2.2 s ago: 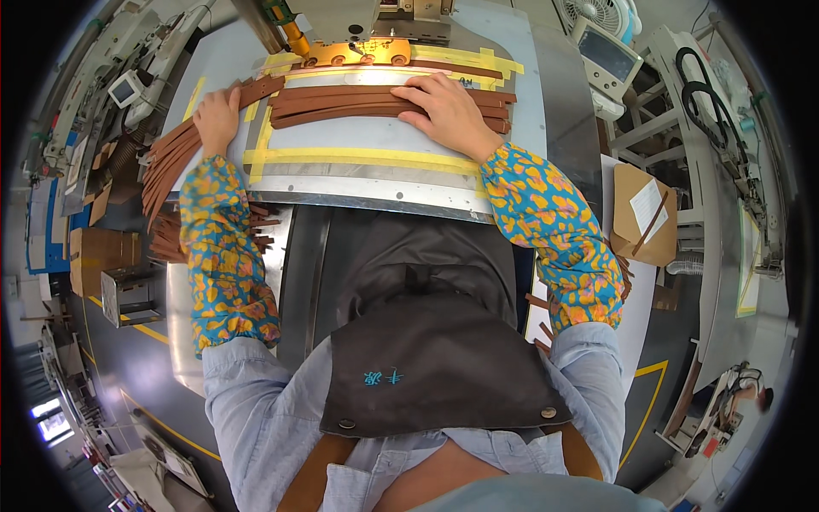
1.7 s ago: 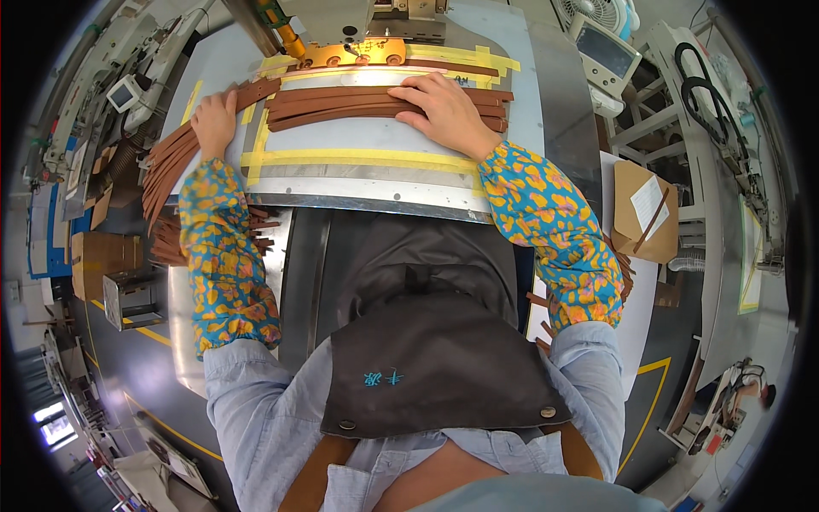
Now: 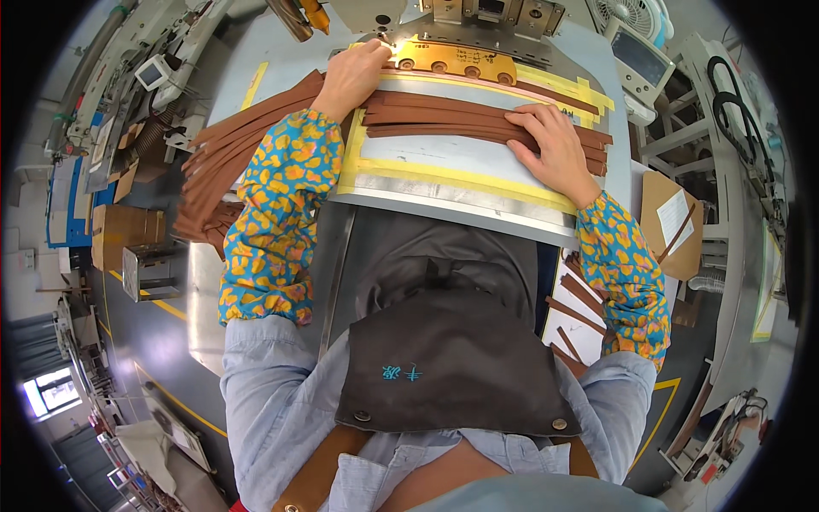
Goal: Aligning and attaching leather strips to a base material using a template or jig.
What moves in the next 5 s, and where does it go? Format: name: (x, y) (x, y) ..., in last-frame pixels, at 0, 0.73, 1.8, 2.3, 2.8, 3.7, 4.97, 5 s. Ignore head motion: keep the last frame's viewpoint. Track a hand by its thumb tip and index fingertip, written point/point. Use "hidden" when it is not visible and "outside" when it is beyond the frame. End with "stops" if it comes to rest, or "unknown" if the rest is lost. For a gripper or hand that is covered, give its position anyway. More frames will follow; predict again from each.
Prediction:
brown leather strip: (493, 84) (493, 84) (493, 84) (493, 84) (493, 84) (493, 84) (521, 91) (492, 82)
left hand: (381, 61)/(383, 59) (379, 57)/(379, 57) (375, 58)/(378, 56) (373, 58)/(374, 57) (374, 57)/(375, 55) (375, 59)/(375, 55) (431, 94)/(428, 84) (417, 92)/(413, 83)

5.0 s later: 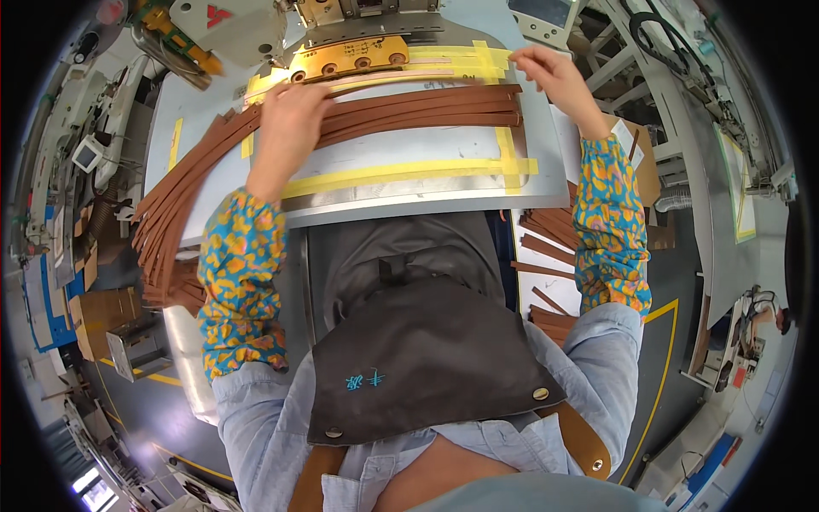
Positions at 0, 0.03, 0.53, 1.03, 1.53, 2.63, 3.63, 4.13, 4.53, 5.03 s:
brown leather strip: (403, 73) (372, 75) (130, 188) hidden hidden hidden hidden hidden hidden hidden
brown leather strip: hidden hidden (431, 78) (384, 73) (383, 71) (375, 75) stops
left hand: (330, 105)/(325, 96) (316, 106)/(310, 99) (184, 153)/(188, 168) (279, 102)/(277, 95) (284, 104)/(285, 89) (238, 125)/(210, 123) (211, 125)/(193, 123) (209, 126)/(191, 124) (208, 126)/(189, 125) (223, 123)/(205, 120)
right hand: (513, 72)/(515, 71) (516, 74)/(517, 72) (545, 78)/(546, 76) (509, 58)/(511, 59) (499, 52)/(502, 53) (457, 74)/(447, 62) (400, 120)/(388, 96) (399, 120)/(387, 96) (397, 121)/(386, 97) (415, 122)/(403, 100)

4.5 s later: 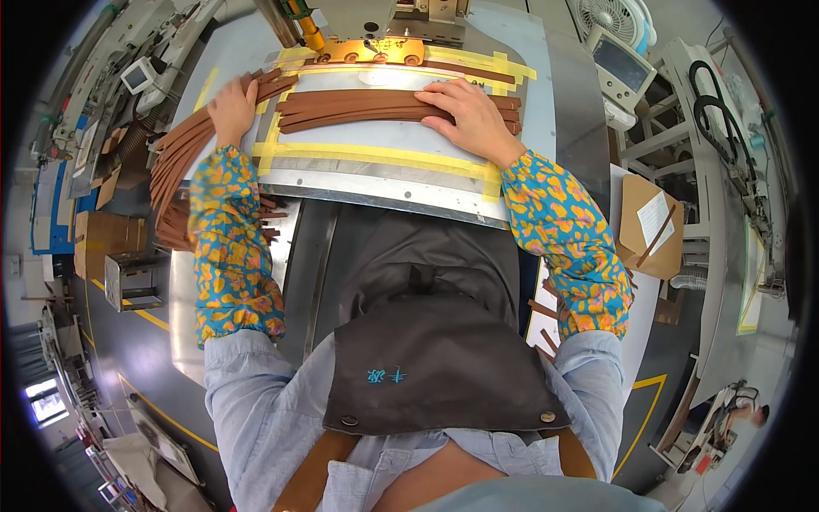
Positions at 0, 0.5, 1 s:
left hand: (254, 83)/(238, 77) (269, 84)/(253, 76) (334, 60)/(346, 49)
right hand: (427, 121)/(422, 97) (444, 126)/(437, 103) (451, 128)/(449, 105)

